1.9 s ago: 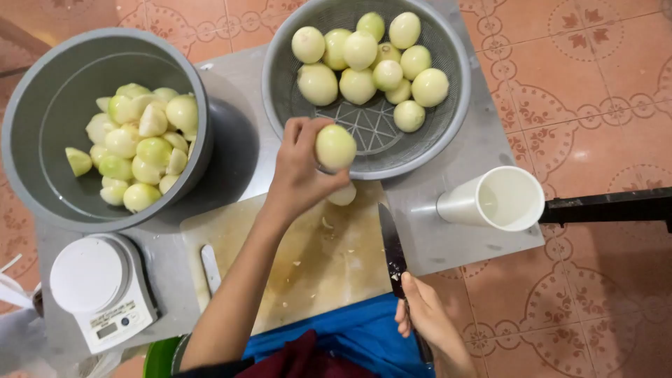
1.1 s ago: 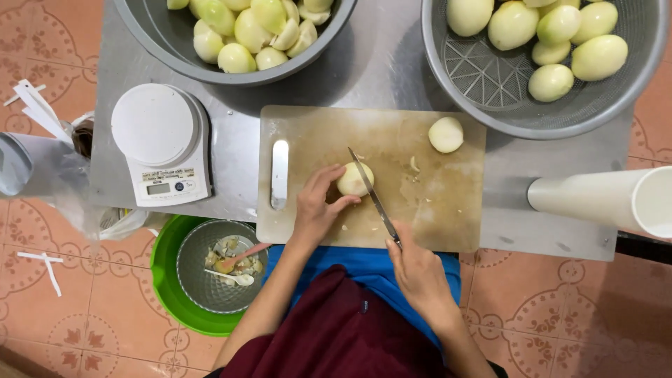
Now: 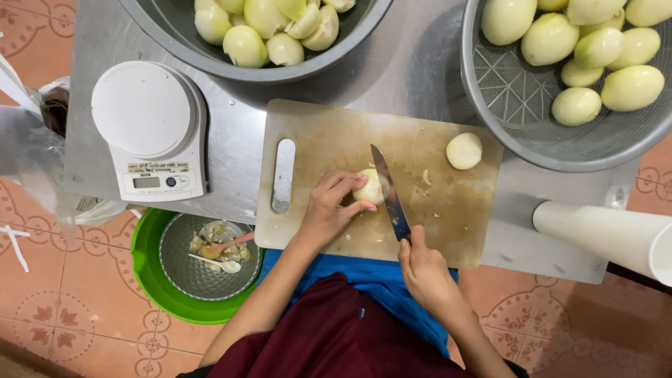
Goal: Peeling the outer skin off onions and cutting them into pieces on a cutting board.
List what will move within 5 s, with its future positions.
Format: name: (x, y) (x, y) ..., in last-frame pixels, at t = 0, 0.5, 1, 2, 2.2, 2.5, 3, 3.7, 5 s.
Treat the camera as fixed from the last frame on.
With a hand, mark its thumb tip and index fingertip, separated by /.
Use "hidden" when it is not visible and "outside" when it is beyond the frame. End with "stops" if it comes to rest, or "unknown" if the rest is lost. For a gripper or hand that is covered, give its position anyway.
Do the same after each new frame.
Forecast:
kitchen knife: (395, 210) (378, 190) (365, 187) (353, 257) (350, 245) (352, 236) (341, 260) (334, 214) (334, 206)
peeled onion, later a half: (369, 188) (367, 184) (355, 190) (347, 231) (343, 234) (327, 229) (326, 226) (313, 220) (314, 213)
left hand: (377, 207)/(364, 184) (369, 199)/(357, 178) (358, 204)/(348, 180) (339, 250)/(348, 213) (338, 246)/(346, 213) (337, 239)/(320, 202) (328, 218)/(335, 204) (318, 213)/(315, 209) (319, 206)/(310, 199)
right hand: (403, 242)/(405, 248) (380, 228)/(387, 223) (366, 220)/(375, 218) (367, 286)/(373, 236) (366, 278)/(371, 228) (363, 249)/(347, 268) (355, 280)/(356, 239) (337, 234)/(337, 209) (336, 225)/(343, 200)

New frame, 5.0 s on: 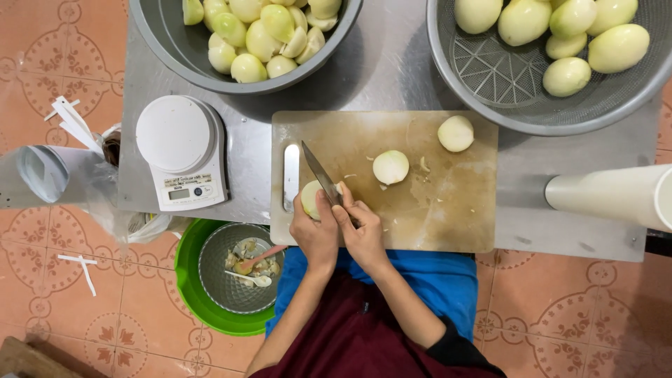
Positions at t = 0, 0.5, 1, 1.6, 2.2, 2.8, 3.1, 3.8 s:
kitchen knife: (330, 189) (348, 193) (341, 208) (359, 176) (250, 276) (479, 190) (467, 196) (400, 198)
peeled onion, later a half: (315, 200) (331, 197) (323, 202) (279, 147) hidden hidden hidden hidden
small onion half: (391, 167) (391, 167) (391, 167) (391, 167) (391, 167) (391, 167) (395, 173) (382, 196)
left hand: (318, 191)/(311, 189) (339, 200)/(316, 184) (320, 193)/(333, 194) (281, 146)/(269, 143) (211, 208)/(218, 195) (346, 178)/(346, 170) (403, 182)/(397, 162) (388, 201)/(376, 175)
right hand: (333, 206)/(339, 184) (351, 189)/(340, 205) (350, 228)/(344, 195) (365, 194)/(363, 170) (252, 284)/(256, 245) (490, 187)/(462, 179) (477, 192)/(447, 201) (414, 223)/(404, 188)

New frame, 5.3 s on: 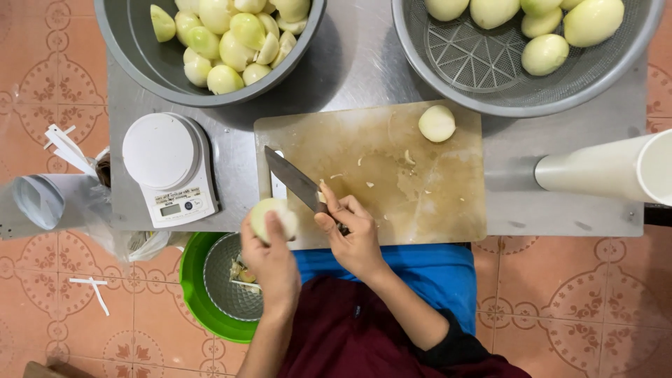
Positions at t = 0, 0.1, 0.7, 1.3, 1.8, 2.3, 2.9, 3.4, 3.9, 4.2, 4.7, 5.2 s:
kitchen knife: (307, 191) (281, 205) (219, 287) (421, 205) (481, 198) (415, 204) (397, 209) (376, 226) (337, 207) (269, 219) (227, 274) (433, 213)
small onion half: (272, 219) (220, 248) (75, 348) (206, 38) hidden hidden hidden hidden hidden hidden hidden hidden
round onion half: (437, 123) (437, 123) (437, 123) (437, 123) (438, 131) (409, 192) (364, 194) (360, 199) (326, 209) (227, 257) (97, 339) outside
left hand: (267, 216)/(265, 207) (211, 246)/(208, 243) (89, 370)/(61, 351) (214, 59)/(164, 34) (446, 147)/(438, 123) (409, 202)/(414, 173) (366, 204)/(352, 173) (357, 198)/(359, 173) (325, 204)/(330, 193) (221, 253)/(221, 250) (82, 345)/(89, 339) (246, 54)/(250, 42)
right hand: (321, 215)/(325, 186) (300, 226)/(299, 218) (232, 291)/(228, 263) (429, 211)/(408, 224) (488, 207)/(467, 195) (424, 230)/(423, 194) (411, 224)/(394, 248) (394, 247)/(388, 203) (347, 231)/(348, 197) (292, 242)/(289, 233) (246, 285)/(255, 292) (437, 229)/(437, 223)

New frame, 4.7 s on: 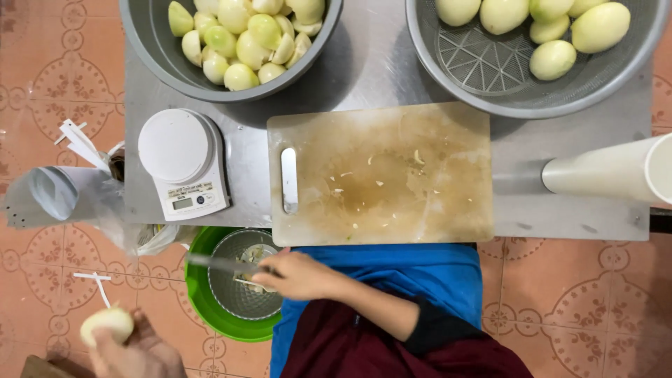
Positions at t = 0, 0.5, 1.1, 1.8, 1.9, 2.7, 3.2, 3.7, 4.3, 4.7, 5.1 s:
kitchen knife: (236, 267) (439, 212) (458, 228) (489, 219) (491, 219) (415, 214) (414, 213) (410, 196) (400, 183) (388, 171) (385, 188)
round onion half: (107, 327) outside hidden hidden hidden hidden hidden hidden hidden hidden hidden
large peeled onion, later a half: (458, 8) (458, 8) outside outside outside (376, 180) (379, 179) (380, 169) (378, 162) (376, 158) (372, 166)
left hand: (92, 332)/(98, 326) (267, 51)/(270, 40) (470, 50)/outside (494, 29)/outside (513, 23)/outside (383, 206)/(370, 168) (380, 196)/(372, 167) (380, 184)/(378, 163) (377, 179)/(373, 154) (372, 158)/(365, 154) (422, 126)/(410, 119)
right hand: (254, 277)/(262, 286) (443, 227)/(443, 222) (479, 235)/(458, 231) (485, 249)/(486, 218) (487, 251)/(492, 218) (420, 253)/(424, 244) (416, 249)/(428, 244) (414, 232)/(429, 241) (399, 220)/(409, 228) (388, 216)/(405, 217) (387, 215)/(404, 216)

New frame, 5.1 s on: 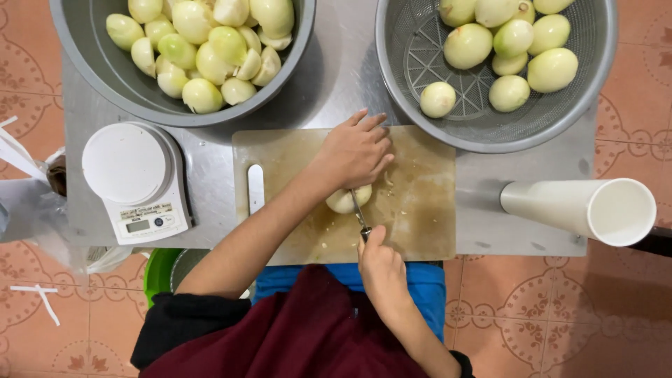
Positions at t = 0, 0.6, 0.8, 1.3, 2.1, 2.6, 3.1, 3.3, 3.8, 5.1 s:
kitchen knife: (358, 213) (353, 205) (354, 206) (352, 210) (353, 211) (363, 210) (358, 213) (357, 213) (352, 211) (423, 254)
large peeled onion, later a half: (349, 196) (349, 196) (349, 196) (349, 196) (349, 196) (349, 196) (349, 196) (349, 196) (349, 196) (324, 238)
left hand: (395, 155)/(384, 145) (390, 146)/(392, 125) (391, 147)/(392, 126) (385, 152)/(387, 132) (382, 150)/(386, 134) (397, 152)/(401, 136) (395, 156)/(399, 140) (394, 156)/(398, 140) (384, 154)/(396, 133) (330, 244)/(316, 218)
right hand: (360, 239)/(376, 239) (359, 241)/(373, 242) (358, 240)/(372, 242) (359, 245)/(372, 246) (358, 246)/(372, 247) (362, 243)/(376, 247) (357, 246)/(369, 249) (356, 246)/(368, 249) (356, 244)/(369, 234) (415, 262)/(402, 286)

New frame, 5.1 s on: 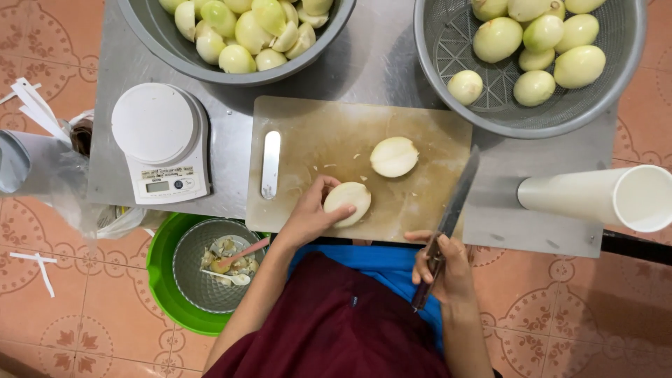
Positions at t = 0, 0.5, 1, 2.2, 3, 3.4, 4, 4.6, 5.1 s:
kitchen knife: (446, 226) (377, 234) (372, 234) (375, 246) (371, 262) (376, 217) (404, 208) (186, 306) (440, 217)
large peeled onion, later a half: (348, 204) (354, 216) (356, 220) (339, 220) (342, 232) (348, 254) (214, 23) stops
left hand: (353, 211)/(339, 187) (359, 224)/(357, 193) (358, 234)/(353, 200) (339, 223)/(342, 195) (345, 223)/(351, 211) (355, 247)/(357, 229) (217, 77)/(165, 49) (340, 325)/(343, 329) (363, 193)/(359, 180)
right hand: (437, 234)/(423, 256) (375, 262)/(391, 215) (383, 270)/(390, 224) (392, 271)/(379, 225) (391, 282)/(374, 242) (378, 237)/(381, 203) (418, 220)/(388, 192) (214, 304)/(198, 259) (450, 218)/(422, 201)

